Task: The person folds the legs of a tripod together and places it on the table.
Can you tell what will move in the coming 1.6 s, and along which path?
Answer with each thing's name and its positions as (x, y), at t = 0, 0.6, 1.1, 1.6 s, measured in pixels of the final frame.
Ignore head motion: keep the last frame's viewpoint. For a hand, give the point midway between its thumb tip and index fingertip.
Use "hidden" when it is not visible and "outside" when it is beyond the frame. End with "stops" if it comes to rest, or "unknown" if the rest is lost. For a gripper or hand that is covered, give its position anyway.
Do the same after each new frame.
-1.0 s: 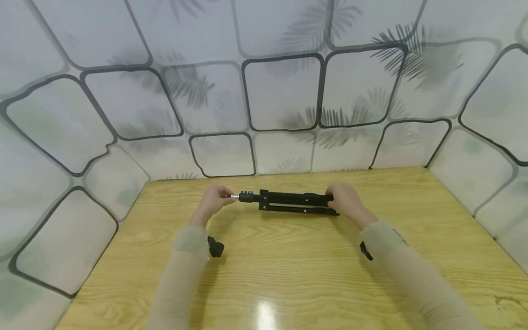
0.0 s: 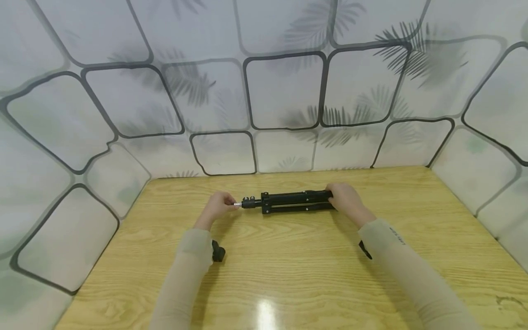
left hand: (237, 205) (236, 205) (237, 203) (257, 192)
right hand: (327, 195) (327, 197) (326, 199) (314, 195)

